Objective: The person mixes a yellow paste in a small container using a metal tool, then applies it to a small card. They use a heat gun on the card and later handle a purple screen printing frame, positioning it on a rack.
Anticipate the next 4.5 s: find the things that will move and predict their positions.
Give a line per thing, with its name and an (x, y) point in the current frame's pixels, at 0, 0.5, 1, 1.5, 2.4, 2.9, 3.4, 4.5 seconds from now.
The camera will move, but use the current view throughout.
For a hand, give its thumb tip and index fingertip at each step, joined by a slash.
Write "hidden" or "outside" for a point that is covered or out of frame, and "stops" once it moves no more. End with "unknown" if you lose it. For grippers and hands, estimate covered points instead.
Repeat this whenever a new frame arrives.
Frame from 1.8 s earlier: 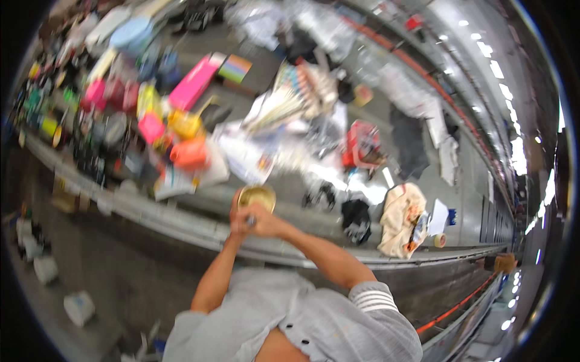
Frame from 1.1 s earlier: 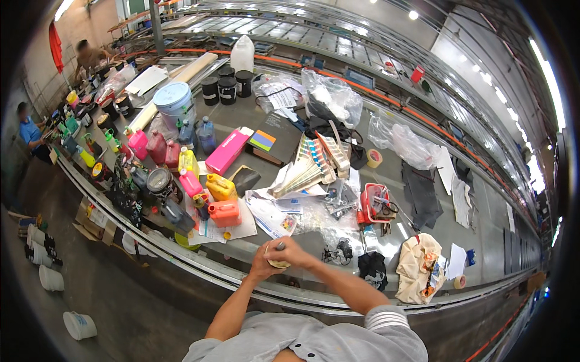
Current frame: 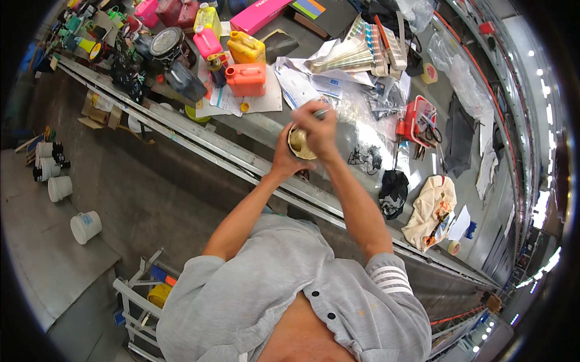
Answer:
small black container of yellow paste: (301, 143) (299, 129) (308, 138) (306, 134) (304, 139) (303, 142) (304, 140) (302, 145)
metal mixing spatula with dark handle: (315, 119) (305, 138) (331, 112) (304, 150) (320, 129) (316, 115) (322, 116) (311, 127)
left hand: (312, 160)/(295, 128) (304, 158)/(298, 121) (304, 157)/(298, 122) (299, 156)/(302, 121) (304, 157)/(297, 123) stops
right hand: (299, 121)/(303, 126) (289, 137)/(296, 140) (331, 92)/(332, 102) (294, 158)/(301, 156) (304, 126)/(309, 130) (308, 100)/(312, 111) (321, 109)/(322, 116) (299, 117)/(302, 122)

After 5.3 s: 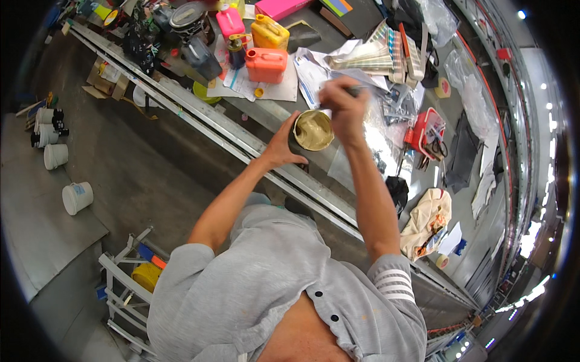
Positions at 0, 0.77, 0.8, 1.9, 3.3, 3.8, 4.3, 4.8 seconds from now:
small black container of yellow paste: (312, 132) (314, 136) (314, 137) (311, 137) (303, 99) (298, 112) (299, 115) (304, 121)
metal mixing spatula with dark handle: (327, 105) (339, 113) (336, 119) (327, 130) (293, 93) (291, 104) (290, 105) (329, 110)
left hand: (308, 157)/(300, 112) (311, 156)/(305, 118) (311, 157)/(305, 119) (308, 156)/(307, 117) (302, 130)/(306, 105) (285, 143)/(280, 117) (287, 149)/(284, 122) (316, 141)/(296, 105)
right hand: (330, 95)/(331, 101) (334, 101)/(337, 110) (334, 99)/(336, 108) (309, 128)/(317, 132) (274, 95)/(282, 95) (270, 101)/(280, 105) (272, 104)/(282, 108) (322, 95)/(322, 101)

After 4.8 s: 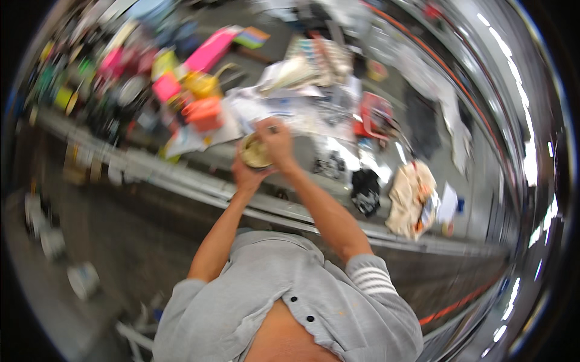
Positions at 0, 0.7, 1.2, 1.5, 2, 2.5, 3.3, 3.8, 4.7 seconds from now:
small black container of yellow paste: (256, 154) (263, 158) (267, 157) (267, 158) (276, 151) (260, 163) (254, 165) (252, 167) (268, 160)
metal mixing spatula with dark handle: (267, 137) (264, 147) (272, 128) (270, 129) (251, 153) (263, 144) (262, 132) (258, 140) (271, 127)
left hand: (272, 167)/(243, 142) (273, 171)/(252, 145) (272, 174)/(253, 144) (271, 175)/(254, 145) (269, 177)/(255, 146) (278, 172)/(249, 148) (269, 174)/(258, 151) (268, 177)/(256, 150) (267, 179)/(260, 146)
right hand: (256, 126)/(259, 131) (255, 133)/(263, 141) (272, 111)/(276, 121) (264, 118)/(268, 124) (240, 169)/(247, 164) (253, 142)/(260, 147) (250, 141)/(258, 146) (250, 136)/(256, 141) (266, 115)/(269, 122)

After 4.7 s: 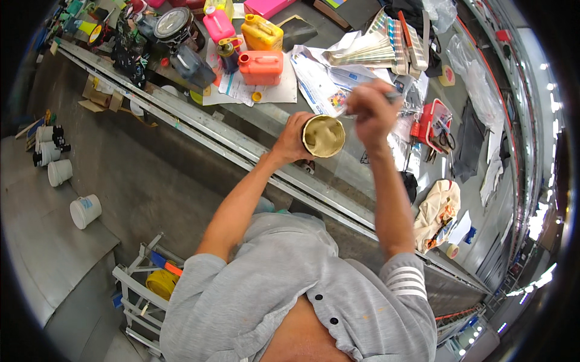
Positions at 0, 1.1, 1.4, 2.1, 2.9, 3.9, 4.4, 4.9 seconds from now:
small black container of yellow paste: (323, 137) (323, 134) (323, 135) (322, 135) (320, 130) (313, 133) (314, 131) (296, 128)
metal mixing spatula with dark handle: (354, 114) (349, 132) (350, 135) (355, 114) (362, 117) (323, 132) (358, 110) (321, 116)
left hand: (315, 156)/(317, 118) (321, 151)/(310, 116) (320, 152)/(311, 117) (317, 154)/(312, 117) (304, 147)/(305, 102) (314, 152)/(309, 112) (307, 151)/(308, 112) (294, 145)/(291, 119)
right hand: (353, 97)/(352, 106) (344, 114)/(342, 126) (351, 115)/(351, 123) (369, 99)/(372, 107) (389, 108)/(394, 117) (313, 129)/(316, 133) (367, 98)/(371, 108) (311, 134)/(321, 132)

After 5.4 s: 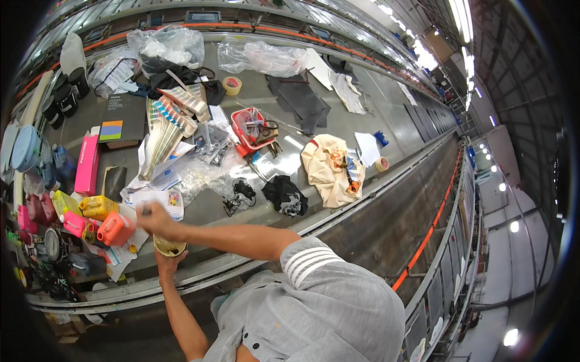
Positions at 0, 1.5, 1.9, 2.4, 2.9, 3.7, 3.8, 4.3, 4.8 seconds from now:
small black container of yellow paste: (169, 244) (179, 229) (178, 231) (173, 231) (179, 233) (182, 235) (182, 235) (176, 238) (176, 244)
metal mixing spatula with dark handle: (152, 220) (161, 220) (157, 214) (170, 243) (156, 218) (167, 222) (160, 216) (152, 215) (155, 220)
left hand: (186, 254)/(166, 234) (192, 242)/(165, 226) (192, 245)/(163, 226) (192, 248)/(165, 228) (194, 247)/(166, 226) (194, 249)/(167, 228) (194, 249)/(168, 228) (188, 253)/(158, 229) (191, 250)/(166, 236)
right hand: (142, 221)/(150, 225) (155, 217)/(165, 212) (152, 198)/(160, 202) (160, 242)/(162, 241) (151, 200)/(158, 205) (151, 218)/(159, 218) (149, 210)/(158, 211) (149, 211)/(157, 211) (152, 226)/(157, 228)

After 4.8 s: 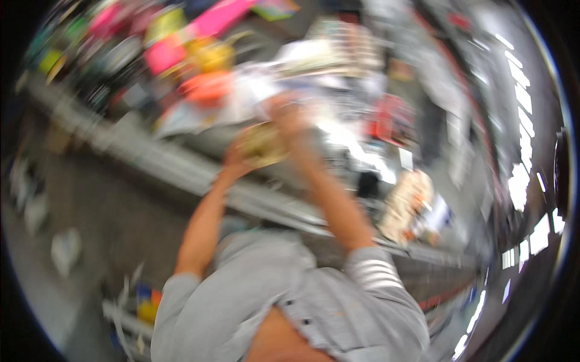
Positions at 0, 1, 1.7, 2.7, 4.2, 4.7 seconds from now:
small black container of yellow paste: (263, 146) (271, 144) (285, 145) (259, 139) (281, 147) (279, 147)
metal mixing spatula with dark handle: (283, 116) (290, 129) hidden (275, 126) (310, 125) (292, 135)
left hand: (269, 161)/(258, 131) (279, 164)/(255, 129) (279, 156)/(269, 136) (269, 149)/(256, 117) (284, 160)/(263, 129) (217, 120)/(220, 112)
right hand: (275, 119)/(277, 124) (279, 116)/(280, 125) (252, 119)/(254, 119) (264, 109)/(265, 106) (307, 104)/(299, 99) (392, 164)/(380, 159)

